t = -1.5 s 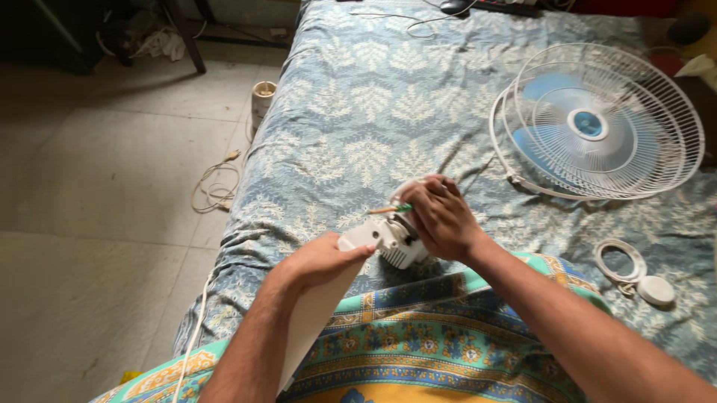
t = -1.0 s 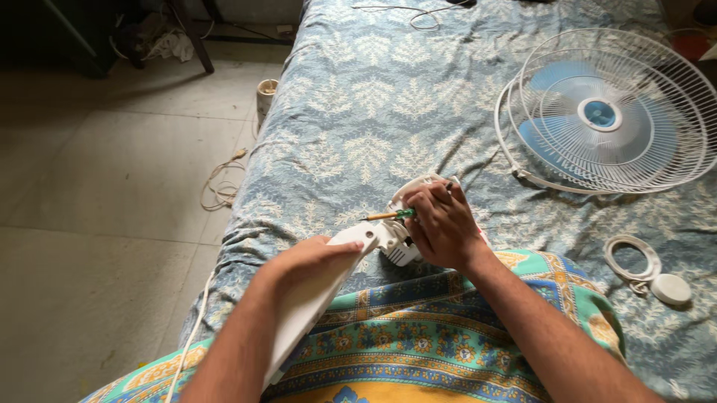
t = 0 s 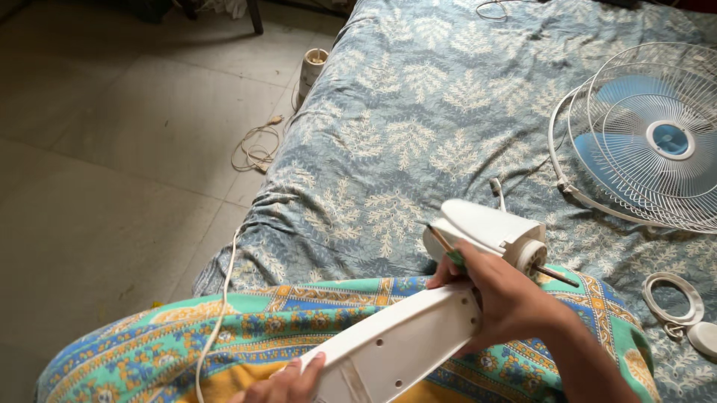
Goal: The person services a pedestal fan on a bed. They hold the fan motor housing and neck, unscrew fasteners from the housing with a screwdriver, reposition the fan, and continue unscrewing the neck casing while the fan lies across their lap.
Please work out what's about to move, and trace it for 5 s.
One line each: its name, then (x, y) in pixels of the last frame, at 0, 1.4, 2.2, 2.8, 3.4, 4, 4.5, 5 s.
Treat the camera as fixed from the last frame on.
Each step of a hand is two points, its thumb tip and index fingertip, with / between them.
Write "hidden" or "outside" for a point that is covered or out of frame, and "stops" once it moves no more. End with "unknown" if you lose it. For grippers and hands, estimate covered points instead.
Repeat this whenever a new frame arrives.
white pedestal fan body with stand: (356, 375) (334, 320) (343, 326) (341, 329) (346, 307) (333, 298) (335, 306) (343, 309)
green-handled screwdriver: (448, 249) (450, 214) (442, 222) (436, 225) (456, 221) (436, 222) (453, 205) (448, 217)
small round white screw knob: hidden (278, 362) (278, 362) (278, 362) (278, 362) (278, 362) (278, 362) (271, 341)
left hand: (296, 357)/(318, 354) (324, 220)/(330, 223) (296, 205)/(281, 202) unknown
right hand: (451, 353)/(435, 257) (426, 303)/(450, 246) (440, 258)/(454, 250) (441, 253)/(454, 251) (457, 247)/(466, 248) (451, 238)/(459, 248) (482, 226)/(454, 242) (468, 228)/(458, 250)

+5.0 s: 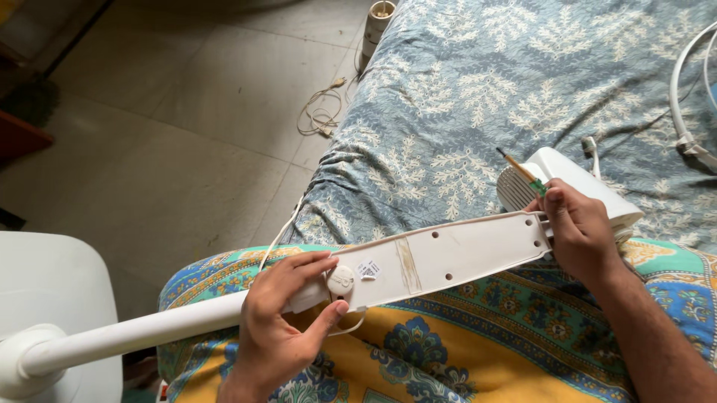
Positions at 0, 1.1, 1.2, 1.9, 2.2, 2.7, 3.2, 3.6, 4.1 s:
white pedestal fan body with stand: (407, 264) (417, 261) (417, 261) (405, 224) (385, 219) (350, 204) (348, 216) (375, 194) (459, 195)
green-handled screwdriver: (528, 176) (532, 167) (532, 167) (518, 141) (524, 142) (450, 128) (454, 156) (508, 143) (628, 135)
small round white screw knob: (341, 279) (334, 284) (336, 281) (330, 237) (331, 223) (304, 198) stops
left hand: (344, 304)/(335, 260) (357, 295)/(331, 269) (366, 290)/(331, 267) (348, 231)/(328, 221) (342, 209)/(330, 207) (316, 201)/(295, 207) (269, 249)/(268, 226) (274, 182)/(283, 191) (331, 204)/(338, 214)
right hand: (553, 187)/(536, 213) (551, 186)/(542, 208) (550, 186)/(541, 207) (541, 157)/(535, 180) (517, 169)/(519, 181) (454, 152)/(463, 161) (452, 184)/(471, 183) (503, 168)/(520, 171) (617, 147)/(627, 156)

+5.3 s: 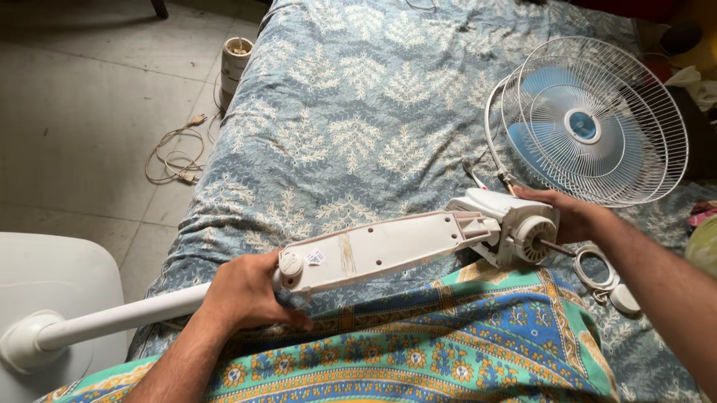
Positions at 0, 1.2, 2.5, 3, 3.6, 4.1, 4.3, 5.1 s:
white pedestal fan body with stand: (345, 255) (326, 264) (352, 224) (348, 229) stops
green-handled screwdriver: (510, 186) (507, 140) (380, 166) (367, 181) stops
small round white screw knob: (290, 263) (290, 263) (288, 244) (298, 255) stops
left hand: (309, 326)/(296, 261) (295, 305)/(259, 269) (327, 261)/(287, 239) (315, 255)/(306, 217) (302, 251)/(292, 224) (313, 250)/(295, 235) (309, 252)/(290, 234) (308, 257)/(298, 231)
right hand: (519, 187)/(508, 216) (506, 138)/(533, 144) (375, 196)/(395, 194) (373, 201)/(386, 195) stops

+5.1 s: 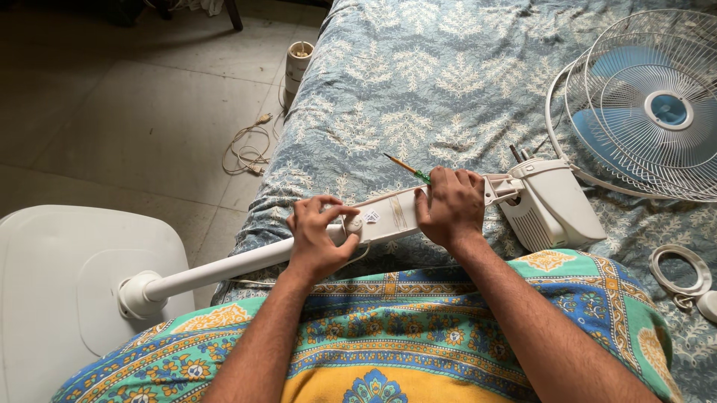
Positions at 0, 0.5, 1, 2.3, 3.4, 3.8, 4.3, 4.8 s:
left hand: (358, 238)/(349, 214) (363, 233)/(346, 220) (368, 238)/(340, 207) (373, 245)/(345, 214) (371, 245)/(349, 211) (368, 245)/(352, 214) (369, 242)/(347, 215) (360, 241)/(352, 214)

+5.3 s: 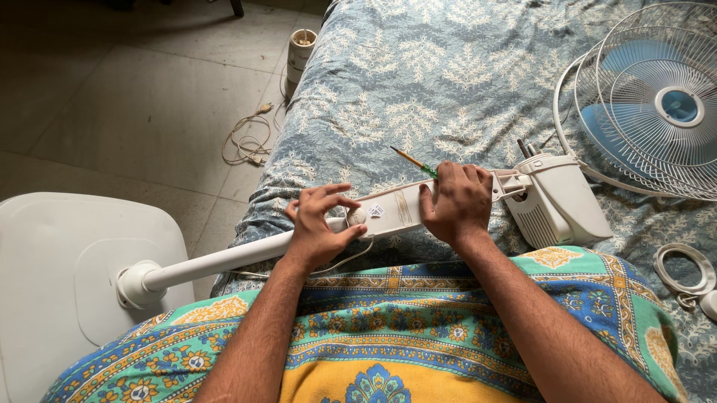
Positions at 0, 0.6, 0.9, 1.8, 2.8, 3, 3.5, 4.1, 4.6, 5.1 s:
green-handled screwdriver: (419, 163) (419, 164) (421, 175) (460, 186) outside (590, 216) (409, 220) (373, 194) (364, 189) (365, 190)
small round white screw knob: (356, 215) (355, 212) (366, 196) (437, 196) (700, 291) (696, 309) (696, 309) hidden hidden hidden
left hand: (365, 233)/(356, 212) (370, 226)/(355, 205) (374, 210)/(370, 188) (378, 239)/(379, 201) (370, 246)/(371, 216) (373, 239)/(366, 206) (365, 239)/(345, 209) (376, 251)/(352, 214) (369, 255)/(353, 213) (369, 251)/(354, 210)
right hand: (427, 187)/(440, 182) (427, 186)/(440, 182) (421, 185)/(437, 186) (442, 202)/(442, 195) (709, 263)/(694, 265) (595, 229)/(576, 232) (403, 226)/(405, 219) (366, 203)/(368, 196) (358, 196)/(359, 188) (364, 199)/(359, 191)

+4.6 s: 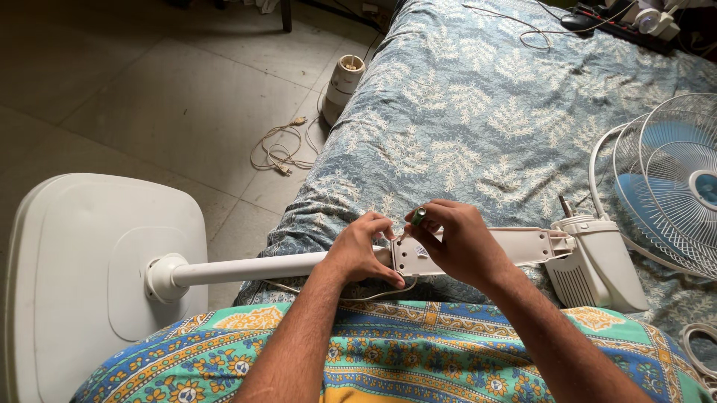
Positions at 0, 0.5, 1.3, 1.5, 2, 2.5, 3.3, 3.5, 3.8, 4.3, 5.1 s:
left hand: (401, 287)/(388, 242) (399, 282)/(388, 239) (399, 272)/(388, 239) (397, 270)/(389, 239) (399, 272)/(389, 237) (400, 275)/(390, 236) (416, 238)/(409, 229) (416, 238)/(409, 221) (376, 193)/(379, 190) (343, 218)/(352, 183) (409, 235)/(410, 232)

